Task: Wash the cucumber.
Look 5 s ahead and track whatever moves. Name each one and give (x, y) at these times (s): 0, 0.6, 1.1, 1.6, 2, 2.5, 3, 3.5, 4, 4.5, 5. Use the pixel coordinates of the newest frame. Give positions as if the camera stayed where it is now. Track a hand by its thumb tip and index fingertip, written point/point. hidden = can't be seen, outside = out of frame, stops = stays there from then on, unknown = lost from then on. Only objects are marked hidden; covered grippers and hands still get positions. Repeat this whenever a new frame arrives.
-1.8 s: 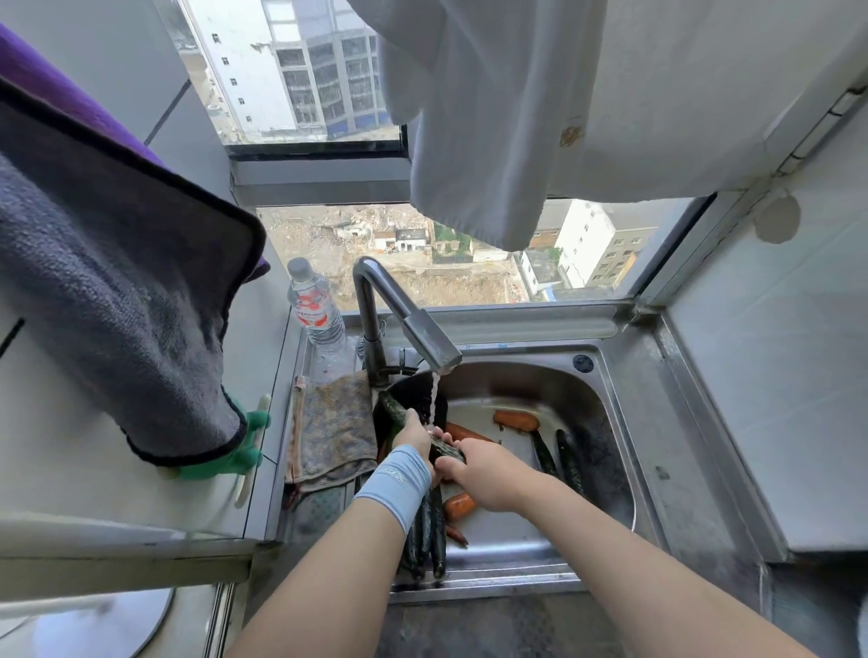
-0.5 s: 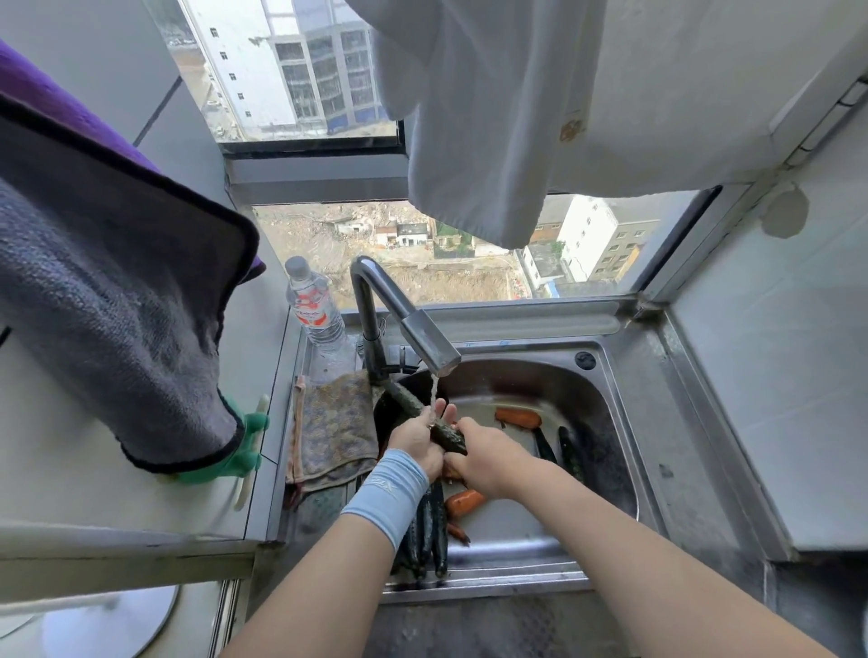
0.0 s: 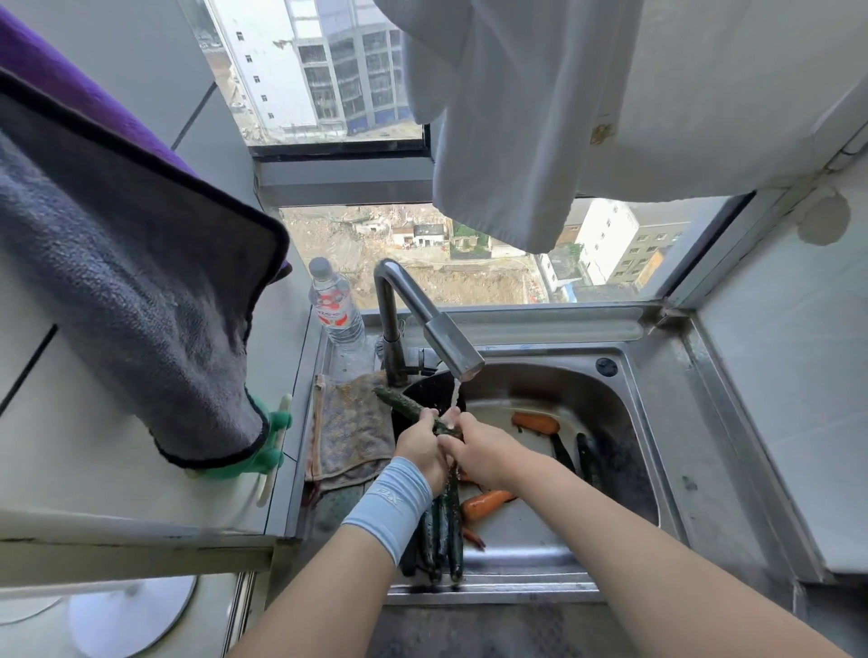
long dark green cucumber: (450, 431) (477, 464) (489, 459) (529, 468) (539, 474) (541, 486) (517, 476) (515, 485) (497, 494) (436, 468) (436, 469)
left hand: (427, 408)/(444, 411) (430, 396)/(453, 411) (431, 409)/(445, 412) (438, 405)/(448, 413) (436, 405)/(468, 428) (446, 407)/(456, 403) (426, 400)/(454, 412) (446, 401)/(467, 423) (441, 397)/(476, 416) (446, 437)/(456, 456) (434, 432)/(448, 468)
right hand: (443, 435)/(451, 426) (453, 439)/(448, 436) (459, 451)/(455, 442) (482, 457)/(479, 451) (490, 458)/(488, 455) (479, 446)/(494, 462) (464, 434)/(482, 463) (460, 430)/(457, 441) (445, 404)/(450, 435) (429, 427)/(429, 435) (434, 423)/(425, 432)

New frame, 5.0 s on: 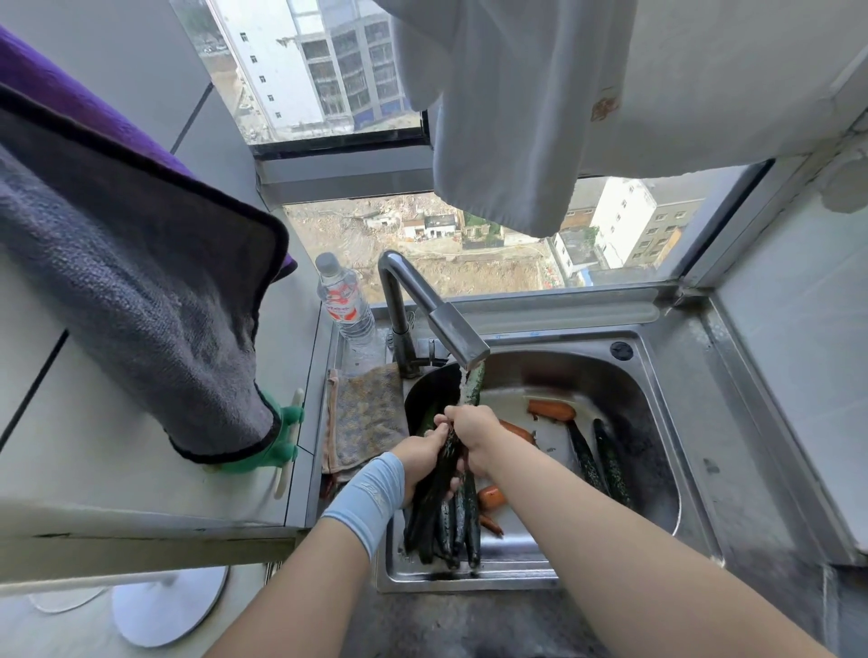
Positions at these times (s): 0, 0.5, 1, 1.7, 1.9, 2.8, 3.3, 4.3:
long dark green cucumber: (449, 459) (471, 460) (485, 446) (482, 440) (497, 442) (533, 451) (531, 477) (467, 469)
left hand: (445, 422)/(461, 457) (467, 431)/(480, 442) (466, 409)/(473, 415) (438, 399)/(443, 404) (444, 388)/(458, 406) (435, 391)/(430, 388) (467, 410)/(462, 403) (451, 485)/(457, 472)
right hand: (446, 413)/(437, 422) (470, 398)/(453, 429) (485, 428)/(488, 458) (476, 435)/(484, 412) (503, 449)/(487, 437) (497, 428)/(525, 457) (497, 461)/(498, 464) (472, 484)/(457, 460)

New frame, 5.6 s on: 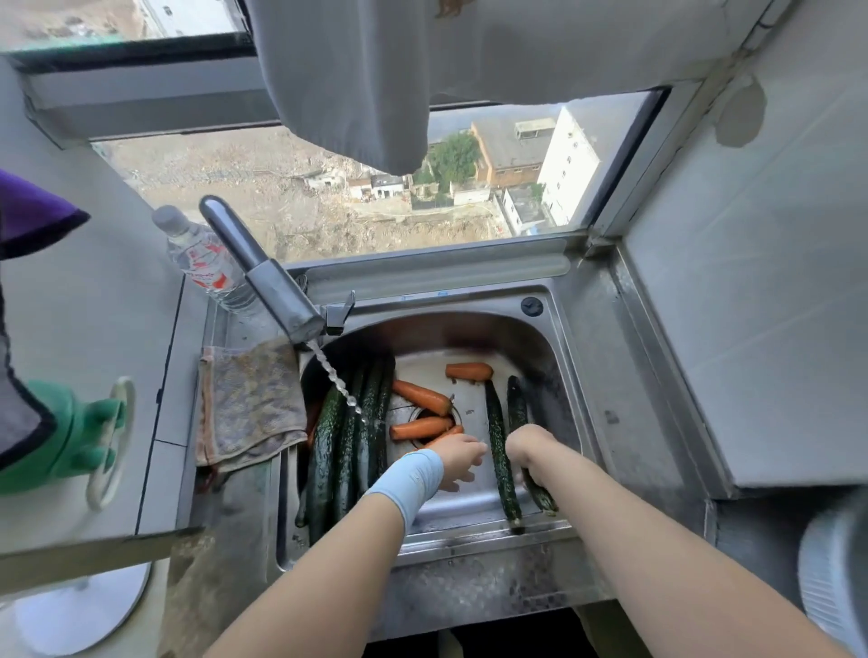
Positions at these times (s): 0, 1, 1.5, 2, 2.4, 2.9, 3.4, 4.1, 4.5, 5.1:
long dark green cucumber: (522, 445) (293, 441) (304, 445) (309, 474) (315, 502) (311, 480) (288, 472) (253, 496) (325, 448) (335, 410)
left hand: (483, 443)/(484, 446) (347, 393)/(357, 367) (331, 352)/(339, 356) (333, 388)/(331, 369) (318, 363)/(325, 373) (333, 354)/(356, 390) (332, 367)/(341, 407) (337, 437)/(353, 448) (342, 397)/(353, 417) (367, 372)/(391, 382)
right hand: (518, 459)/(518, 464) (335, 385)/(325, 380) (339, 394)/(317, 377) (330, 389)/(324, 389) (328, 402)/(327, 395) (338, 392)/(340, 396) (333, 419)/(320, 393) (330, 417)/(317, 422) (370, 384)/(372, 387) (376, 414)/(382, 406)

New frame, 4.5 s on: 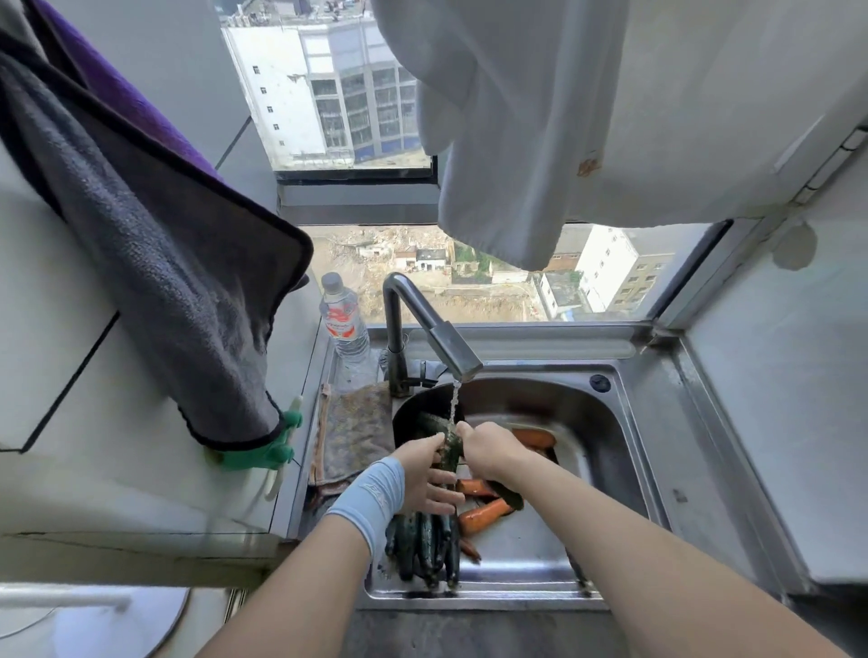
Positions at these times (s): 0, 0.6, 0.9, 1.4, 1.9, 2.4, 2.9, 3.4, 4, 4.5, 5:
long dark green cucumber: (475, 464) (476, 441) (461, 439) (469, 447) (479, 445) (504, 433) (503, 438) (470, 420) (467, 441) (442, 457) (440, 445)
left hand: (447, 437)/(452, 457) (466, 420)/(483, 431) (438, 415)/(442, 417) (427, 417)/(403, 419) (466, 432)/(461, 432) (460, 445)/(432, 449) (437, 460)/(434, 429) (449, 437)/(430, 460) (418, 504)/(412, 495) (445, 464)/(434, 485) (440, 440)/(431, 463)
right hand: (473, 429)/(469, 434) (477, 456)/(479, 451) (457, 434)/(488, 464) (450, 458)/(472, 454) (458, 460)/(478, 458) (450, 446)/(450, 434) (460, 450)/(461, 429) (468, 448)/(498, 413) (441, 424)/(430, 443) (468, 405)/(449, 426) (436, 408)/(431, 428)

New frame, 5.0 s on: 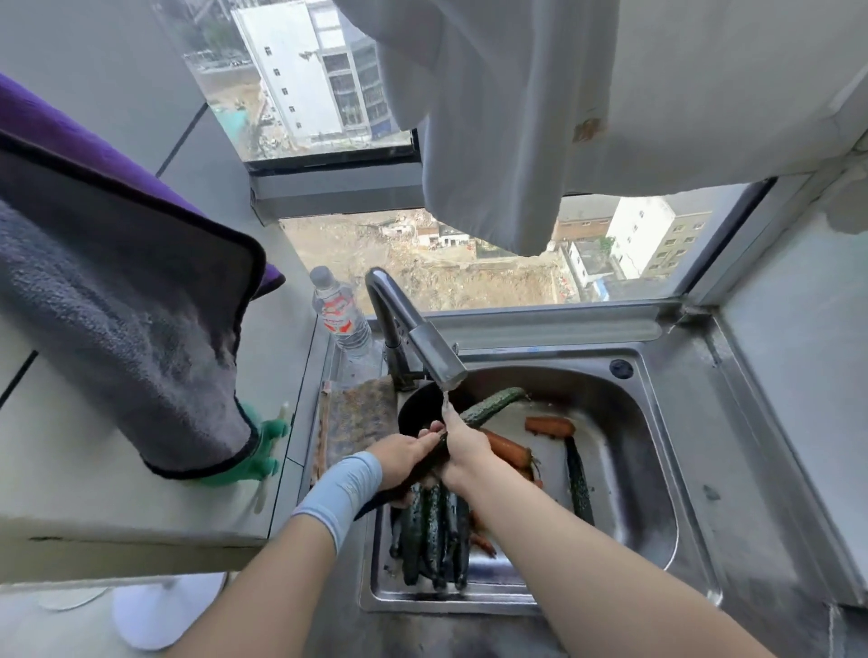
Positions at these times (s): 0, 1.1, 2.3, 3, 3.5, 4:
long dark green cucumber: (441, 445) (424, 499) (452, 505) (497, 467) (475, 459) (493, 451)
left hand: (439, 441)/(433, 464) (443, 463)/(444, 497) (469, 498)/(468, 482) (444, 421)/(452, 428) (453, 419)/(464, 424) (448, 415)/(465, 419)
right hand: (437, 405)/(431, 427) (448, 415)/(442, 416) (429, 409)/(433, 420) (464, 469)/(493, 478) (449, 433)/(468, 453) (456, 455)/(489, 472)

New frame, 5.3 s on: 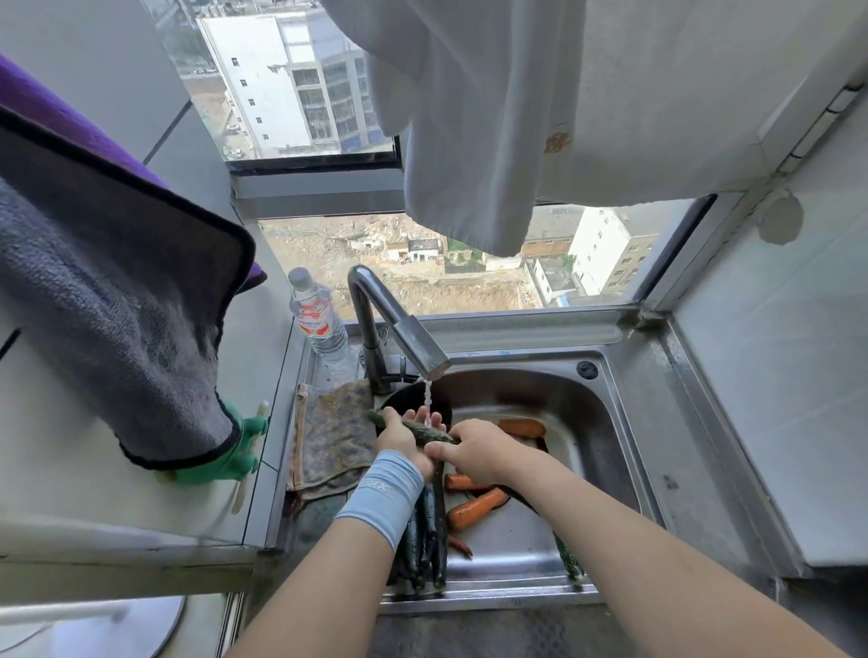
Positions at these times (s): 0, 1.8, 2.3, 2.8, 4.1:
long dark green cucumber: (465, 454) (485, 468) (493, 469) (469, 480) (420, 481)
left hand: (391, 407)/(415, 414) (410, 419)/(403, 421) unknown
right hand: (426, 445)/(455, 461) (435, 448)/(468, 469) (442, 430)/(469, 464) (427, 453)/(451, 480) (424, 481)/(418, 466)

